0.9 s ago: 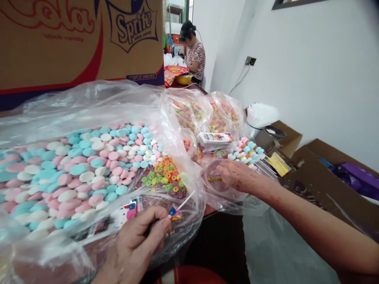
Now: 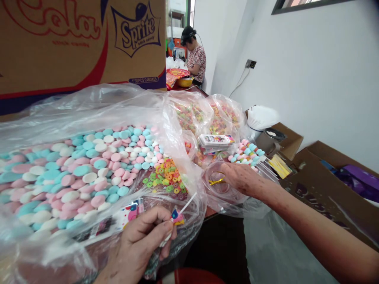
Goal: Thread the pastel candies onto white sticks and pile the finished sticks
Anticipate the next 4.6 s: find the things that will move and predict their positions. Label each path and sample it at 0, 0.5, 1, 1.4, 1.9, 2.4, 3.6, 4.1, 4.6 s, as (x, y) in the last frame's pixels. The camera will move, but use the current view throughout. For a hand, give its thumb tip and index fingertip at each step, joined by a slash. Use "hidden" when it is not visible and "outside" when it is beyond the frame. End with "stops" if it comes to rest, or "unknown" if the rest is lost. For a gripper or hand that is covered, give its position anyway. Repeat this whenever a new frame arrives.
wrapped candy stick: (162, 241) (172, 243) (156, 240) (159, 232) (153, 251) (148, 275) (126, 235) (64, 271) (111, 229)
left hand: (174, 220)/(171, 236) (186, 216)/(182, 226) (166, 204)/(166, 213) (167, 200)/(165, 213) (173, 215)/(171, 220) (184, 252)/(189, 249) (109, 212)/(139, 248) (53, 222)/(125, 216) (84, 233)/(108, 245)
right hand: (224, 175)/(219, 173) (196, 210)/(194, 213) (182, 201)/(183, 210) (177, 211)/(174, 218) (169, 228)/(162, 226) (174, 248)/(162, 247) (131, 229)/(134, 239) (129, 237)/(126, 250) (102, 266)/(94, 283)

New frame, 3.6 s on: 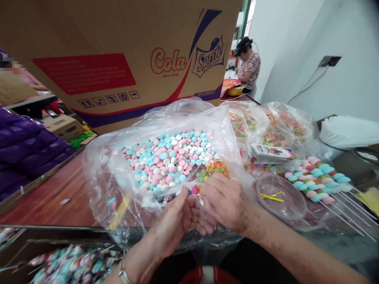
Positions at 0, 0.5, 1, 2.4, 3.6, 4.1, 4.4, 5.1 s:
wrapped candy stick: (200, 200) (168, 206) (193, 192) hidden hidden hidden hidden hidden
packet of gold twist ties: (371, 201) (371, 201) (371, 201) outside (291, 187) (250, 196) (248, 202) (243, 206)
left hand: (189, 182)/(206, 214) (171, 175)/(200, 187) (178, 189)/(189, 202) unknown
right hand: (205, 197)/(203, 206) (200, 203)/(197, 212) (191, 211)/(186, 219) outside (304, 191)/(302, 179) (279, 202)/(271, 181) (268, 199)/(256, 197) (260, 183)/(260, 188)

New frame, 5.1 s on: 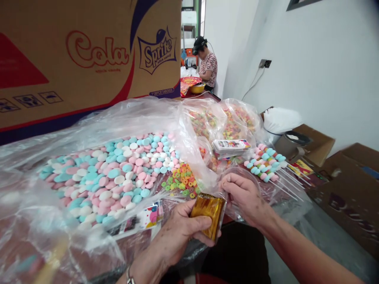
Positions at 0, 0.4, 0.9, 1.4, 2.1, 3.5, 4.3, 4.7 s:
packet of gold twist ties: (208, 215) (209, 218) (206, 219) (208, 224) (211, 227) (213, 235) (206, 222) (209, 228)
left hand: (214, 220)/(216, 212) (211, 215)/(217, 212) (209, 222)/(214, 215) (213, 222)/(218, 218) (216, 229)/(218, 230) (218, 225)/(219, 229) (211, 211)/(213, 210) (216, 219)/(220, 217)
right hand: (221, 184)/(223, 189) (219, 198)/(213, 204) (212, 197)/(210, 204) (210, 204)/(211, 208) (212, 200)/(211, 201) (206, 196)/(208, 202) (208, 191)/(202, 186) (204, 203)/(207, 206)

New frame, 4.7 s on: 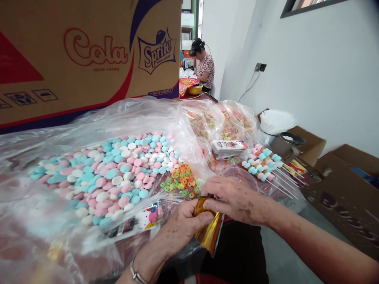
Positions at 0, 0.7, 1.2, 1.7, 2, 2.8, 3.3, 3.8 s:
packet of gold twist ties: (210, 226) (211, 219) (217, 217) (215, 219) (217, 213) (218, 212) (219, 213) (213, 213)
bunch of gold twist ties: hidden hidden hidden hidden hidden (251, 161) (246, 175) (247, 178)
left hand: (216, 217)/(220, 215) (216, 216)/(218, 215) (222, 208)/(224, 202) (226, 201)/(220, 207) (226, 201)/(225, 206) (225, 207)/(231, 213) (225, 210)/(229, 214) (220, 208)/(221, 213)
right hand: (204, 202)/(207, 204) (209, 186)/(209, 190) (204, 187)/(210, 188) (206, 187)/(208, 192) (206, 180)/(212, 185) (235, 153)/(241, 159) (234, 164)/(240, 168) (236, 167)/(240, 171)

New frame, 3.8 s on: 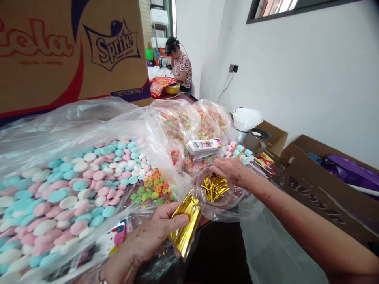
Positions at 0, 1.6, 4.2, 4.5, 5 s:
left hand: (193, 218)/(196, 222) (183, 207)/(186, 200) (140, 266)/(146, 272) (101, 277)/(110, 274) (96, 257)/(98, 260)
right hand: (212, 168)/(217, 172) (195, 201)/(193, 208) unknown

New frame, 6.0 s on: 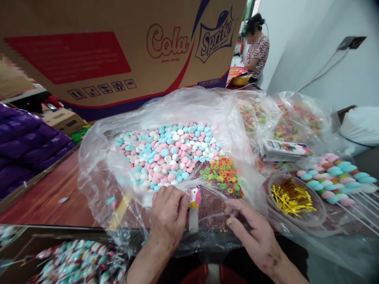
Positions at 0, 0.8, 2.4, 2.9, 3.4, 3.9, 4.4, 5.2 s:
clear printed candy wrapper: (191, 198) (228, 203) (244, 195) (230, 192) (220, 190) (217, 202) (215, 196) (216, 194)
pastel candy stick: hidden hidden hidden (332, 186) (356, 164) (263, 190) (259, 187) (255, 186)
left hand: (187, 195)/(188, 202) (221, 204)/(216, 212) (217, 197)/(221, 199) unknown
right hand: (229, 220)/(225, 206) (228, 197)/(224, 200) (241, 205)/(243, 207) (376, 190)/(366, 190) outside (316, 202)/(298, 192) (311, 203)/(295, 190) (307, 200)/(290, 191)

